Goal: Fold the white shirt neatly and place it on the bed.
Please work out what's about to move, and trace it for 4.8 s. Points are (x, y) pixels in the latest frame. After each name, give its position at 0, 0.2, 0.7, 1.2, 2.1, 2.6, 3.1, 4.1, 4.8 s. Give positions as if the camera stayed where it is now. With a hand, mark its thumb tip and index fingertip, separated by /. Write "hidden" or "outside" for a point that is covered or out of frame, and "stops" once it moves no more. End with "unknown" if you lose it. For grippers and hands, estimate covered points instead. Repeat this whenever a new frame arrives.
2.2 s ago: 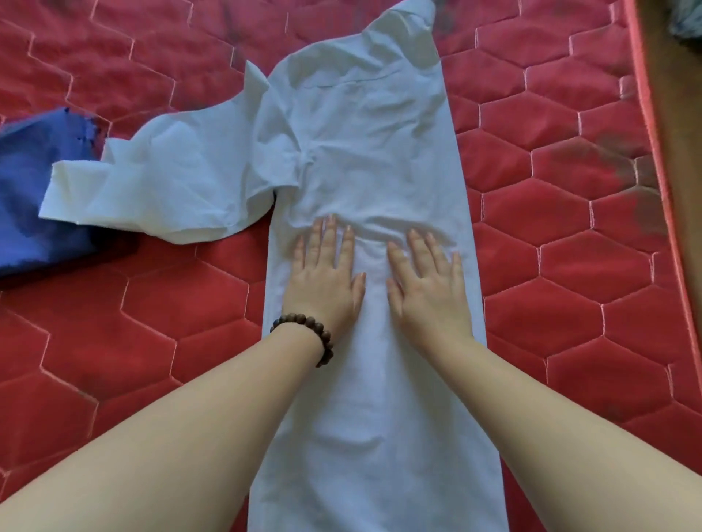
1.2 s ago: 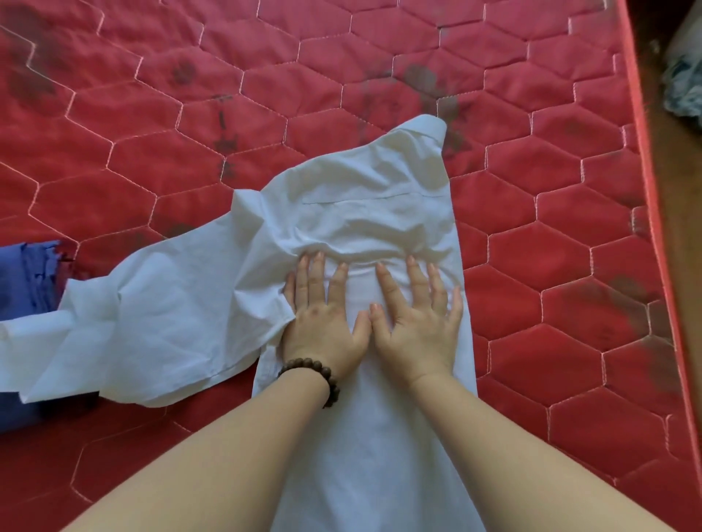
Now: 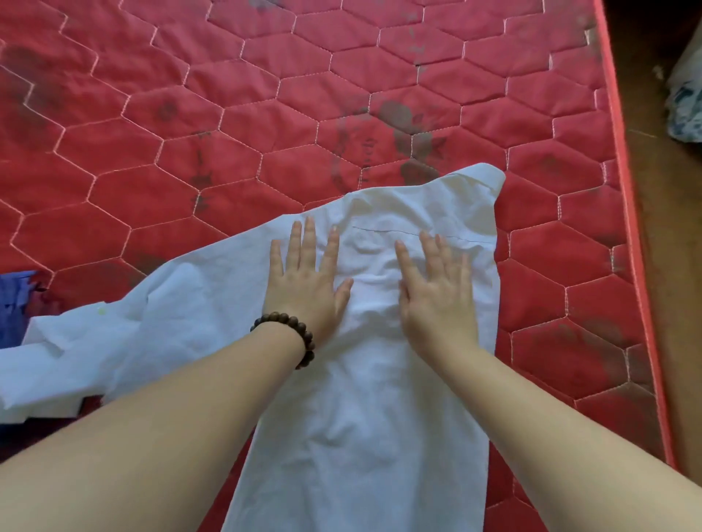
white long-sleeved shirt: (371, 351) (353, 375) (332, 360) (298, 364) (287, 384) (267, 396) (195, 378) (225, 392) (260, 384)
left hand: (349, 275)/(331, 223) (289, 310)/(268, 260) (111, 352)/(98, 313) (82, 373)/(86, 350) (10, 313)/outside outside outside outside outside
right hand: (406, 281)/(401, 240) (313, 322)/(307, 281) (202, 315)/(172, 275) (163, 293)/(165, 299) (270, 162)/(255, 160) (99, 305)/(105, 248) outside (80, 282)/(108, 273) (73, 367)/(66, 321)

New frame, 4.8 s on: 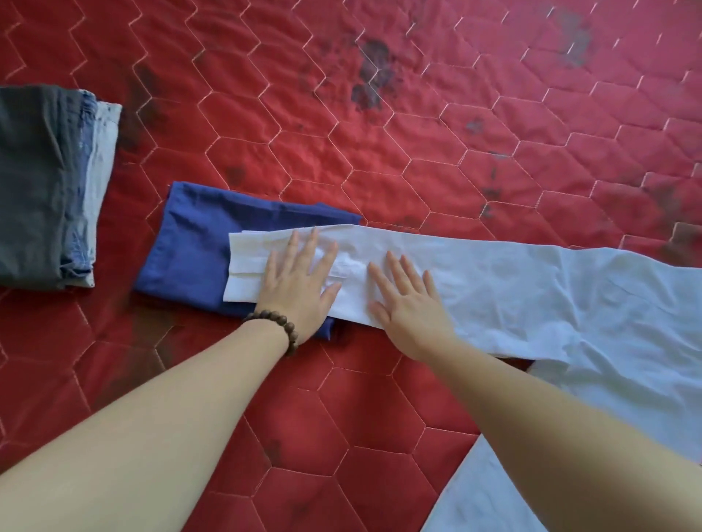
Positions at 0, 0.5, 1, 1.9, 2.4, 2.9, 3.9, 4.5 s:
white long-sleeved shirt: (581, 384) (596, 404) (557, 375) (622, 426) (620, 449) (611, 431) (610, 434) (608, 418)
left hand: (333, 279)/(331, 238) (325, 286)/(319, 245) (255, 296)/(266, 251) (511, 331)/(504, 273) (563, 378)/(599, 324) (544, 366)/(582, 322) (566, 367)/(603, 344) (566, 354)/(566, 336)
right hand: (373, 299)/(374, 262) (522, 319)/(540, 289) (330, 288)/(344, 255) (701, 345)/outside outside (686, 370)/(701, 338) outside (603, 289)/(613, 266)

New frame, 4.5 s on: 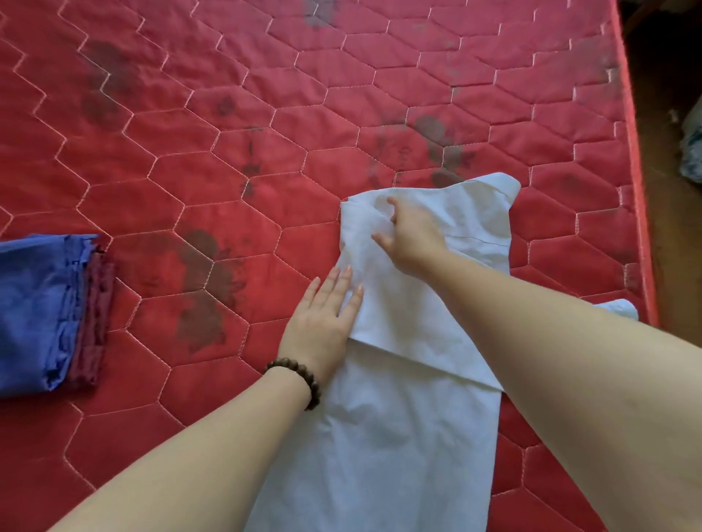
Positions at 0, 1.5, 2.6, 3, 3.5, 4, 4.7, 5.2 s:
white long-sleeved shirt: (406, 362) (405, 366) (403, 371) (407, 365) (416, 360) (411, 353) (429, 380) (399, 370)
left hand: (332, 312)/(350, 292) (382, 310)/(374, 261) (452, 339)/(453, 293) (461, 325)/(452, 282) (514, 342)/(511, 297) (512, 340)/(512, 298) (495, 301)/(492, 314) (357, 351)/(373, 294)
right hand: (374, 232)/(385, 206) (432, 291)/(435, 257) (646, 378)/(654, 379) (684, 373)/outside (567, 354)/(572, 317) (641, 365)/(695, 333) (514, 349)/(485, 311) (435, 363)/(447, 300)

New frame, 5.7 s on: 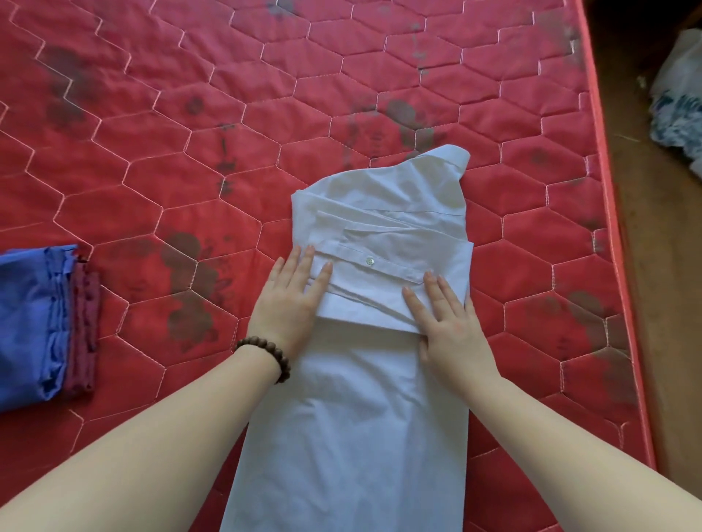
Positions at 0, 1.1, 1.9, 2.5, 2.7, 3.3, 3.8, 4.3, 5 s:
white long-sleeved shirt: (373, 346) (369, 341) (375, 338) (375, 349) (366, 362) (355, 422) (353, 476) (350, 494) (354, 496)
left hand: (289, 290)/(321, 258) (311, 263)/(322, 247) (357, 283)/(355, 244) (358, 284)/(360, 240) (343, 316)/(346, 277) (320, 492)/(324, 430) outside outside (266, 523)/outside
right hand: (426, 329)/(408, 281) (402, 290)/(404, 250) (419, 280)/(440, 244) (425, 286)/(462, 250) (397, 336)/(404, 297) (342, 481)/(361, 430) outside outside outside

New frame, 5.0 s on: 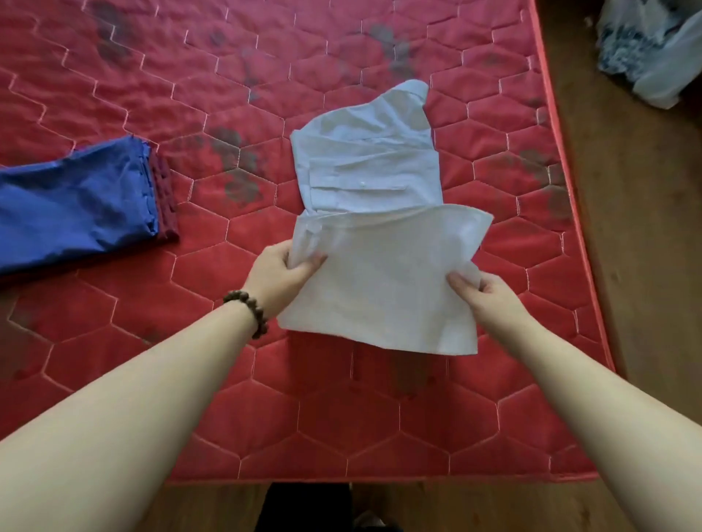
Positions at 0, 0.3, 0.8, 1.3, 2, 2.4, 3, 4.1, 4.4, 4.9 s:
white long-sleeved shirt: (378, 241) (371, 228) (382, 170) (374, 181) (367, 186) (368, 178) (367, 176) (388, 206) (410, 233) (431, 187)
left hand: (326, 253)/(309, 275) (309, 259)/(301, 275) (301, 127)/(309, 142) (310, 113)/(312, 125) (362, 160)/(353, 134) (345, 169)/(332, 143) (348, 226)/(340, 195) (420, 193)/(454, 182) (424, 193)/(430, 169) (402, 128)/(394, 121)
right hand: (446, 276)/(437, 287) (433, 266)/(435, 272) (456, 125)/(447, 132) (432, 114)/(431, 118) (367, 153)/(367, 128) (391, 169)/(396, 151) (389, 226)/(393, 196) (437, 217)/(447, 210) (466, 221)/(479, 209) (492, 157)/(515, 156)

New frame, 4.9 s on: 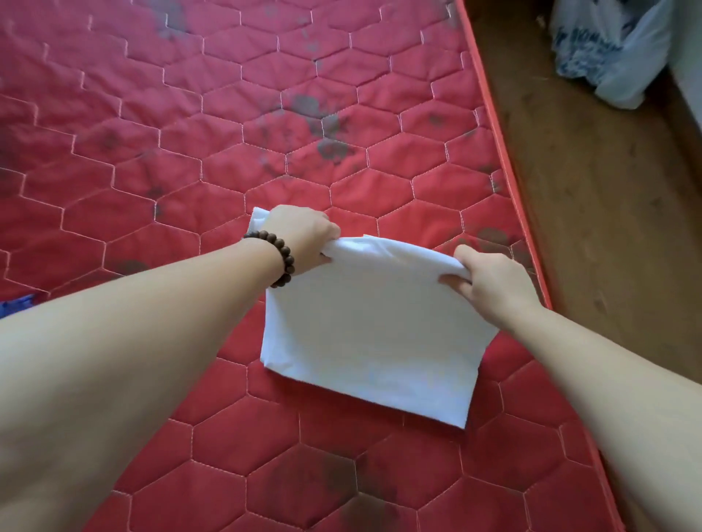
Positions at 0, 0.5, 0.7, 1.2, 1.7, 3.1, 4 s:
white long-sleeved shirt: (373, 318) (384, 167) (375, 264) (325, 360) (306, 415) (310, 369) (307, 377)
left hand: (331, 246)/(320, 242) (275, 197)/(287, 185) (277, 294)/(297, 283) (218, 392)/(238, 372) (235, 436)/(223, 445) (236, 330)/(216, 300) (275, 425)/(241, 395)
right hand: (440, 272)/(466, 272) (506, 220)/(510, 208) (455, 316)/(439, 304) (371, 457)/(354, 436) (343, 462)/(347, 431) (300, 308)/(283, 285) (358, 347)/(348, 308)

